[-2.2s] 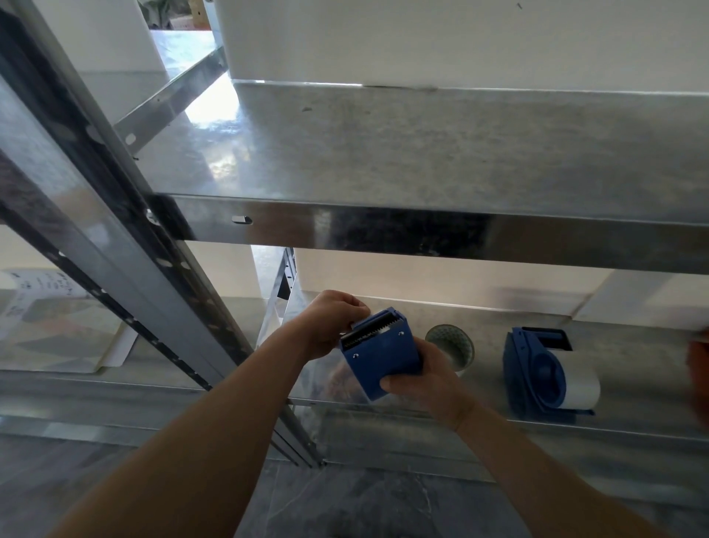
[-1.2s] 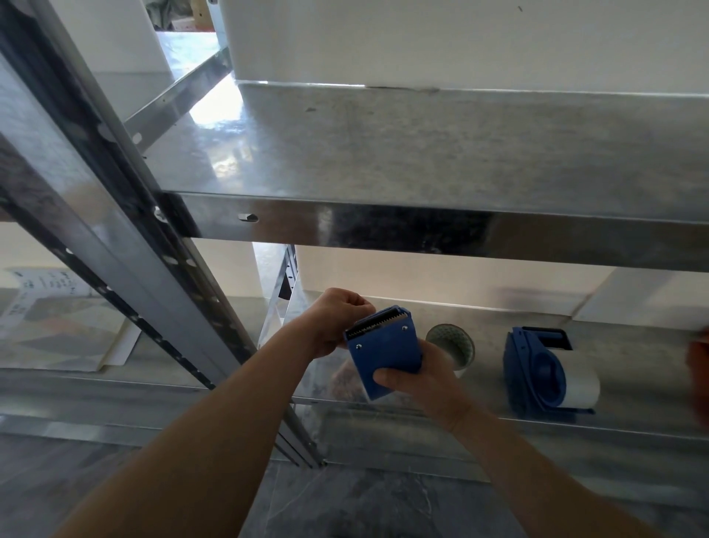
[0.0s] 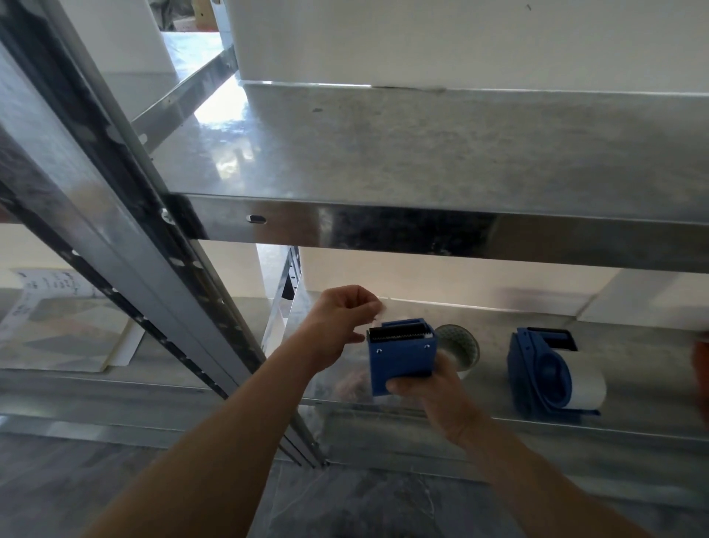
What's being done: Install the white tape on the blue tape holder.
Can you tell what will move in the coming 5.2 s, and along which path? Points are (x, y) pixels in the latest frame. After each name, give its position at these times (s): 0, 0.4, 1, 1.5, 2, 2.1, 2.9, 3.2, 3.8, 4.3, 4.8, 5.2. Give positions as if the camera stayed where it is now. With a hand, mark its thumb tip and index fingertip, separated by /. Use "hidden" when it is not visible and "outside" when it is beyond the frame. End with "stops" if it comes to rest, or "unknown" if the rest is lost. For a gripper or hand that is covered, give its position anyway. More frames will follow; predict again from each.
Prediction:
blue tape dispenser: (401, 355) (404, 358) (398, 359) (419, 358) (401, 368) (401, 368) (413, 366) (413, 364) (393, 372) (388, 374) (384, 372) (386, 381)
left hand: (380, 307)/(380, 311) (366, 305)/(369, 311) (363, 284)/(367, 292) (360, 305)/(364, 311) (368, 303)/(371, 310) (360, 296)/(364, 305) (350, 306)/(354, 316) (354, 305)/(358, 313) (372, 291)/(375, 300) (361, 286)/(367, 293) (355, 271)/(363, 281) (347, 274)/(354, 281)
right hand: (384, 386)/(380, 351) (391, 388)/(382, 353) (390, 394)/(383, 359) (405, 386)/(397, 350) (395, 396)/(389, 363) (395, 399)/(388, 364) (402, 402)/(393, 362) (402, 398)/(394, 359) (388, 400)/(381, 368) (383, 391)/(377, 372) (372, 386)/(374, 372) (382, 401)/(375, 380)

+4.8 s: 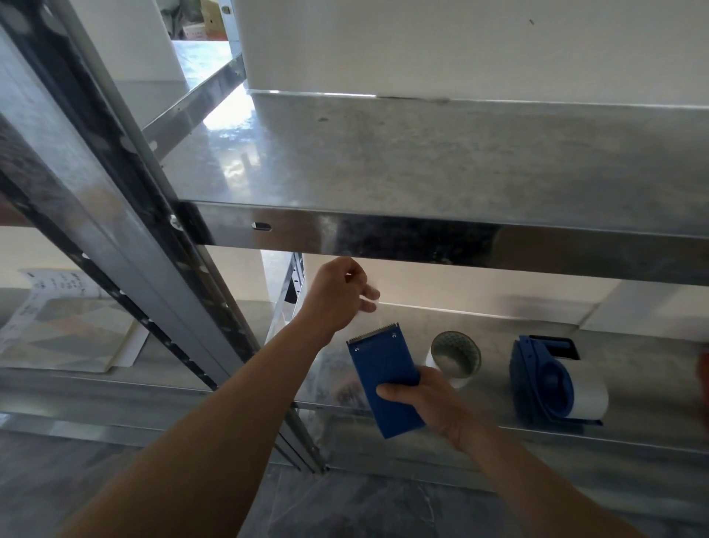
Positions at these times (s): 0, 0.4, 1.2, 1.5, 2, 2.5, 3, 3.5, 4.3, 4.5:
blue tape dispenser: (385, 378) (388, 387) (390, 396) (395, 394) (400, 393) (397, 399) (394, 399) (392, 403) (390, 396) (387, 374)
left hand: (358, 277)/(365, 286) (350, 280)/(357, 287) (385, 302)/(370, 309) (374, 312)/(366, 309) (373, 297)/(371, 304) (376, 300)/(371, 305) (374, 292)/(366, 299) (372, 299)/(361, 304) (392, 344)/(383, 343) (395, 397)/(392, 367)
right hand: (373, 392)/(376, 378) (382, 407)/(377, 386) (385, 415)/(379, 394) (389, 411)/(381, 390) (395, 413)/(387, 389) (392, 419)/(385, 393) (389, 416)/(382, 395) (379, 412)/(377, 403) (367, 388)/(373, 389) (383, 380)/(373, 385)

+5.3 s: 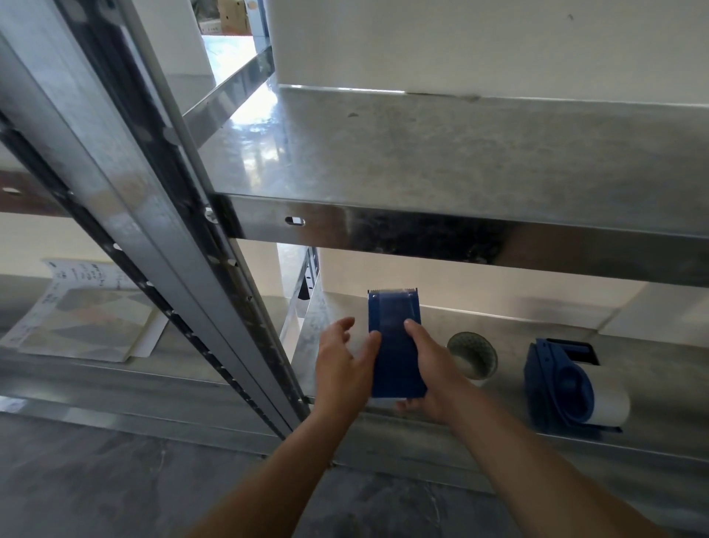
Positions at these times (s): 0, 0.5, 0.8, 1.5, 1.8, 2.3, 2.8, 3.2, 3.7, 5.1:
blue tape dispenser: (395, 343) (384, 336) (385, 338) (385, 337) (395, 328) (383, 323) (386, 325) (380, 337) (379, 339) (369, 341)
left hand: (374, 332)/(361, 320) (366, 321)/(373, 334) (371, 326)/(372, 334) (368, 313)/(372, 333) (364, 338)/(366, 348) (353, 348)/(353, 341) (373, 328)/(345, 317) (387, 344)/(349, 318) (393, 352)/(357, 322) (382, 353)/(343, 323)
right hand: (405, 323)/(387, 343) (394, 319)/(377, 338) (394, 320)/(375, 341) (396, 319)/(377, 334) (412, 314)/(383, 323) (402, 309)/(401, 311) (381, 337)/(381, 326) (381, 352)/(375, 350) (388, 358)/(385, 349) (376, 361)/(375, 351)

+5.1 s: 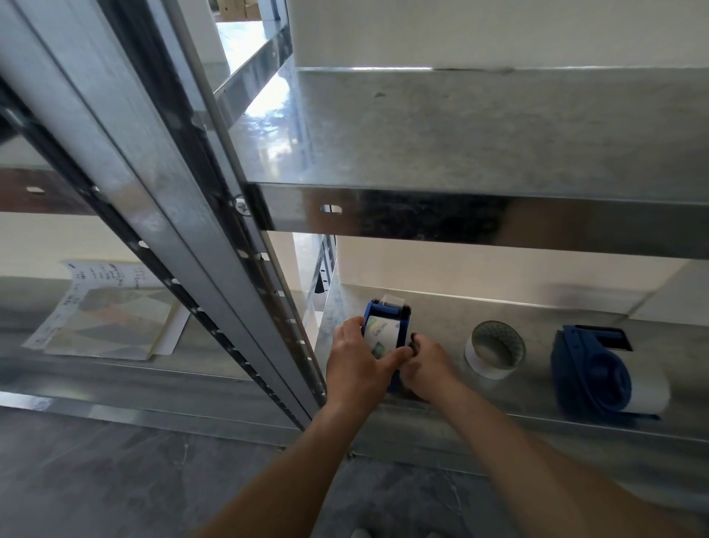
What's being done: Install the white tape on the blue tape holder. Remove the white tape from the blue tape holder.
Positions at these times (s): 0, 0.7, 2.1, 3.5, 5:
clear tape roll with green label: (381, 335) (386, 350) stops
blue tape dispenser: (593, 372) (593, 372) (593, 372) (608, 374) (610, 369)
white tape roll: (645, 384) (645, 384) (645, 384) (646, 367) (685, 365)
left hand: (407, 345)/(365, 316) (427, 338)/(380, 299) (680, 382)/(625, 342) (627, 368)/(633, 382) (613, 357)/(627, 381)
right hand: (399, 353)/(398, 343) (424, 339)/(430, 324) outside/(708, 349) (673, 375)/(698, 425) outside

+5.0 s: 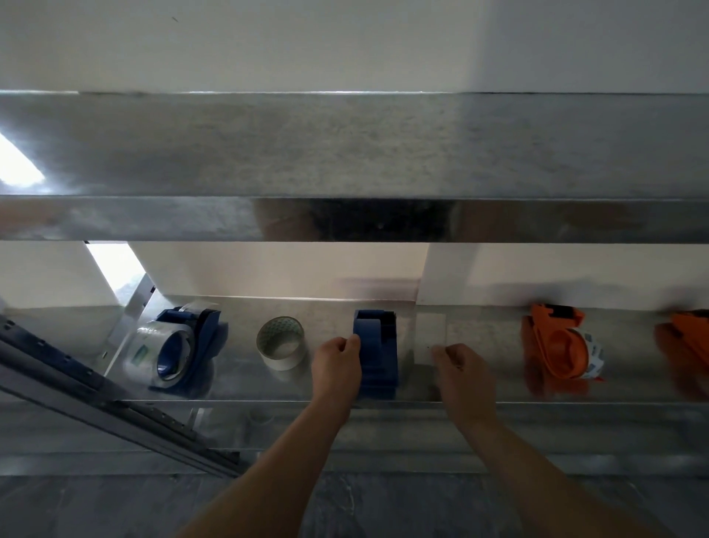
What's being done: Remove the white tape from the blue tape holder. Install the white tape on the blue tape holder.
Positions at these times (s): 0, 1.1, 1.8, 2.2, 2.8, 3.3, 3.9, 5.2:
white tape roll: (430, 338) (456, 341) (452, 340) (449, 342) (460, 347) stops
left hand: (353, 337)/(359, 357) (362, 357)/(366, 377) (359, 350)/(365, 349) (367, 330)/(364, 327) (400, 332)/(403, 333) (454, 366)/(444, 355) (687, 433)/(668, 423) outside
right hand: (435, 347)/(435, 369) (446, 359)/(446, 348) (443, 359)/(441, 344) (442, 353)/(442, 339) (470, 369)/(472, 349) (534, 421)/(541, 401) outside outside

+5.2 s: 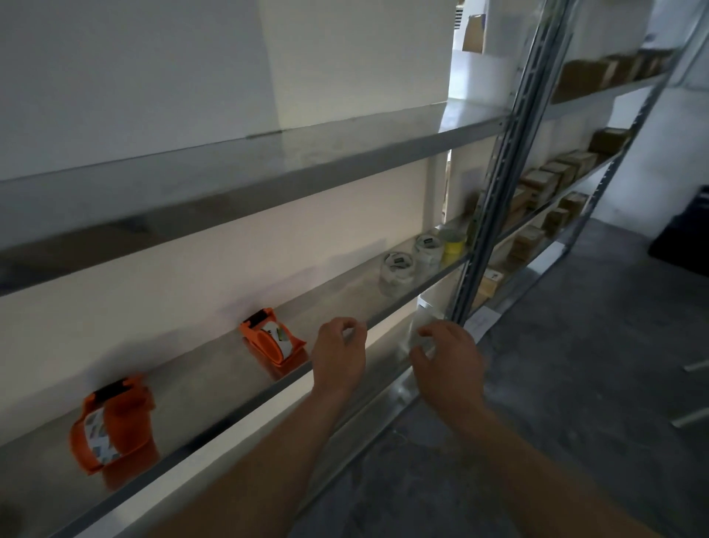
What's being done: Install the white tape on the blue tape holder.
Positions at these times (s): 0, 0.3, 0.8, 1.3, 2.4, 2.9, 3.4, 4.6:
translucent white tape roll: (398, 268) (398, 268) (398, 268) (395, 267) (376, 262) (368, 267) (350, 286) (185, 422)
left hand: (360, 323)/(358, 322) (374, 295)/(373, 295) (379, 255)/(374, 258) (376, 246)/(368, 250) (380, 250)/(378, 257) (377, 254)/(376, 257) (359, 280)/(358, 279) (195, 423)/(192, 418)
right hand: (415, 349)/(417, 333) (422, 320)/(425, 307) (417, 268)/(416, 260) (405, 269)/(401, 256) (389, 243)/(388, 250) (384, 247)/(381, 252) (367, 271)/(363, 280) (213, 411)/(211, 427)

